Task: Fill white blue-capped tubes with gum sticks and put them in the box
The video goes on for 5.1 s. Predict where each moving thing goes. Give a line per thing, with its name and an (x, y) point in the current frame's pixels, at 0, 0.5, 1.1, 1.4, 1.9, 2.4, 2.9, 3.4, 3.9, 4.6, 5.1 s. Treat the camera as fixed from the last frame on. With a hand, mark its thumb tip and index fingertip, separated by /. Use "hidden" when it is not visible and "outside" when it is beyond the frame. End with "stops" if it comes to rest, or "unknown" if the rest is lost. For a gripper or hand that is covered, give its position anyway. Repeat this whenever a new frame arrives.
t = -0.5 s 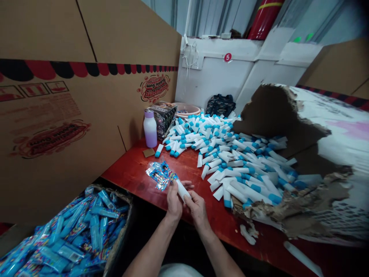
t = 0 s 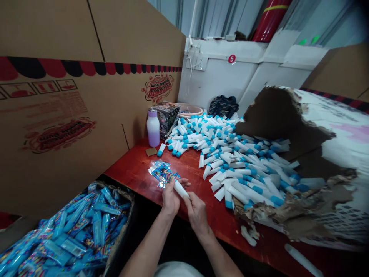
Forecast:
white tube with blue cap: (181, 190) (181, 194) (178, 202) (170, 196) (150, 196) hidden hidden hidden hidden hidden hidden
blue printed wrapper sleeve: (170, 176) (173, 180) (172, 194) (169, 195) (150, 196) hidden hidden hidden hidden hidden hidden
blue printed wrapper sleeve: hidden hidden (177, 181) (177, 181) (177, 181) (174, 179) (182, 191) (185, 186) (177, 179) (171, 183) (175, 185)
white tube with blue cap: hidden hidden hidden hidden hidden hidden hidden hidden (203, 166) (192, 191) (192, 196)
left hand: (174, 177)/(180, 179) (181, 189)/(189, 189) (171, 185)/(174, 186) (170, 187)/(173, 189) (152, 192)/(151, 189) (118, 195)/(116, 192) (183, 186)/(182, 188) (187, 183)/(185, 188) (178, 177)/(177, 178) (171, 180)/(172, 181) (172, 181)/(173, 182)
right hand: (185, 196)/(182, 197) (181, 194)/(181, 202) (179, 205)/(182, 210) (174, 205)/(176, 211) (171, 195)/(171, 199) (182, 184)/(182, 186) (188, 194)/(189, 184) (190, 185)/(193, 195) (204, 174)/(202, 169) (200, 196)/(199, 192) (202, 204)/(196, 201)

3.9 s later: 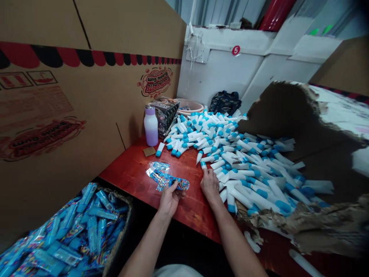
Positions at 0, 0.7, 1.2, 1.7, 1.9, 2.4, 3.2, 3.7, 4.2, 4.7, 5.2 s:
blue printed wrapper sleeve: (178, 184) (172, 188) (175, 191) (179, 187) (178, 190) (173, 196) hidden hidden hidden hidden hidden
white tube with blue cap: (205, 168) (194, 197) (194, 204) (191, 204) (189, 200) (175, 197) hidden hidden hidden hidden hidden
blue printed wrapper sleeve: hidden hidden hidden hidden hidden hidden hidden hidden (164, 182) (170, 185) (183, 185)
left hand: (179, 181)/(178, 182) (171, 185)/(172, 185) (173, 187)/(173, 187) (186, 195)/(189, 197) (183, 191)/(185, 190) (173, 189)/(176, 192) (99, 207)/(108, 201) (160, 189)/(158, 186) (162, 191)/(159, 189) (170, 187)/(167, 184) (187, 182)/(185, 183)
right hand: (206, 177)/(203, 171) (202, 204)/(201, 198) (206, 213)/(199, 209) (192, 206)/(190, 202) (188, 202)/(188, 200) (179, 206)/(186, 206) (164, 183)/(166, 182) (179, 187)/(178, 189) (169, 179)/(169, 177) (177, 184)/(175, 186) (188, 183)/(189, 190)

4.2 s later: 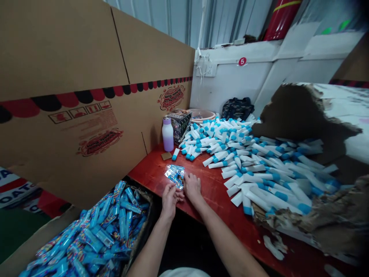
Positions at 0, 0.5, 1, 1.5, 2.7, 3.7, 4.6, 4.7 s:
blue printed wrapper sleeve: (180, 182) (184, 183) (196, 182) (187, 174) (196, 182) (201, 188) (199, 183) (201, 182)
white tube with blue cap: hidden hidden hidden hidden (219, 188) (227, 195) (221, 195) (220, 196)
left hand: (178, 186)/(175, 185) (185, 183)/(182, 182) (200, 179)/(198, 182) (185, 170)/(186, 173) (195, 178)/(196, 180) (201, 183)/(200, 186) (205, 185)/(205, 185) (207, 184)/(208, 186)
right hand: (184, 179)/(184, 177) (191, 183)/(190, 184) (200, 181)/(202, 188) (205, 162)/(203, 161) (225, 193)/(225, 190) (237, 197)/(238, 196) (228, 201)/(229, 201) (226, 202)/(227, 201)

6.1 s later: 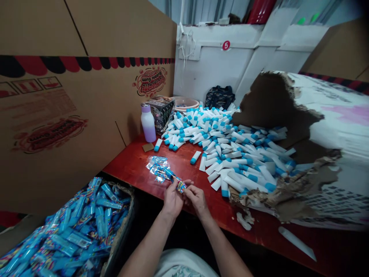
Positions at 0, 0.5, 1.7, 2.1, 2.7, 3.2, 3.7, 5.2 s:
blue printed wrapper sleeve: (176, 182) (123, 191) hidden hidden hidden hidden hidden hidden
white tube with blue cap: (179, 185) (123, 191) hidden hidden hidden hidden hidden hidden
blue printed wrapper sleeve: hidden (166, 175) (182, 171) (173, 167) (163, 169) (172, 172) (170, 167) (94, 190)
white tube with blue cap: (195, 157) (195, 157) (195, 157) (194, 158) (178, 173) (185, 179) (182, 177) (95, 190)
left hand: (178, 177)/(187, 182) (130, 188)/(128, 187) (184, 170)/(182, 170) (170, 163)/(171, 167) (160, 164)/(161, 166) (169, 167)/(169, 170) (173, 168)/(181, 169) (110, 187)/(96, 184)
right hand: (184, 189)/(185, 196) (169, 179)/(170, 180) (187, 173)/(188, 179) (195, 160)/(191, 156) (178, 175)/(176, 165) (186, 183)/(183, 171) (184, 181)/(184, 170) (179, 179)/(181, 180)

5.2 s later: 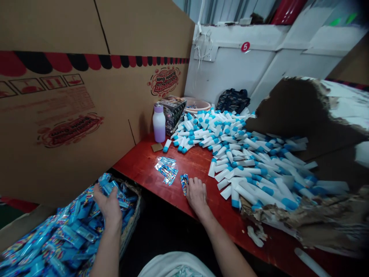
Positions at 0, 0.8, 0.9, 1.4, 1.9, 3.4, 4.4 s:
blue printed wrapper sleeve: (184, 183) (189, 183) (188, 183) (178, 177) (173, 174) (185, 177) (108, 185)
white tube with blue cap: (212, 168) (212, 168) (212, 168) (200, 164) (192, 178) (196, 187) (105, 184)
left hand: (120, 185)/(107, 180) (195, 181)/(194, 184) (193, 178)/(192, 181) (177, 171)/(177, 173) (171, 169)/(172, 172) (193, 179)/(194, 178) (116, 184)/(109, 181)
right hand: (187, 183)/(189, 184) (196, 185)/(198, 193) (197, 181)/(197, 191) (203, 172)/(199, 164) (194, 183)/(192, 175) (195, 188)/(193, 194) (169, 174)/(172, 173)

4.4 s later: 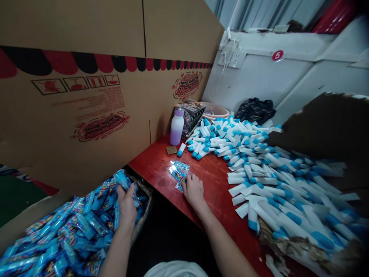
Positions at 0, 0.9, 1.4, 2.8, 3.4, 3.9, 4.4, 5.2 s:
blue printed wrapper sleeve: hidden hidden (189, 185) (199, 180) (196, 182) (201, 183) (205, 180) (216, 180)
white tube with blue cap: hidden hidden hidden (236, 174) (220, 173) (228, 185) (225, 192) (224, 195)
left hand: (133, 183)/(126, 178) (172, 193)/(170, 188) (177, 196)/(177, 191) (201, 176)/(200, 178) (193, 176)/(195, 177) (205, 182)/(204, 183) (208, 182)/(206, 181) (224, 189)/(223, 190)
right hand: (183, 181)/(186, 179) (189, 185)/(189, 179) (196, 189)/(194, 190) (233, 179)/(230, 177) (223, 169)/(222, 170) (240, 185)/(240, 185) (237, 199)/(236, 196) (226, 199)/(223, 198)

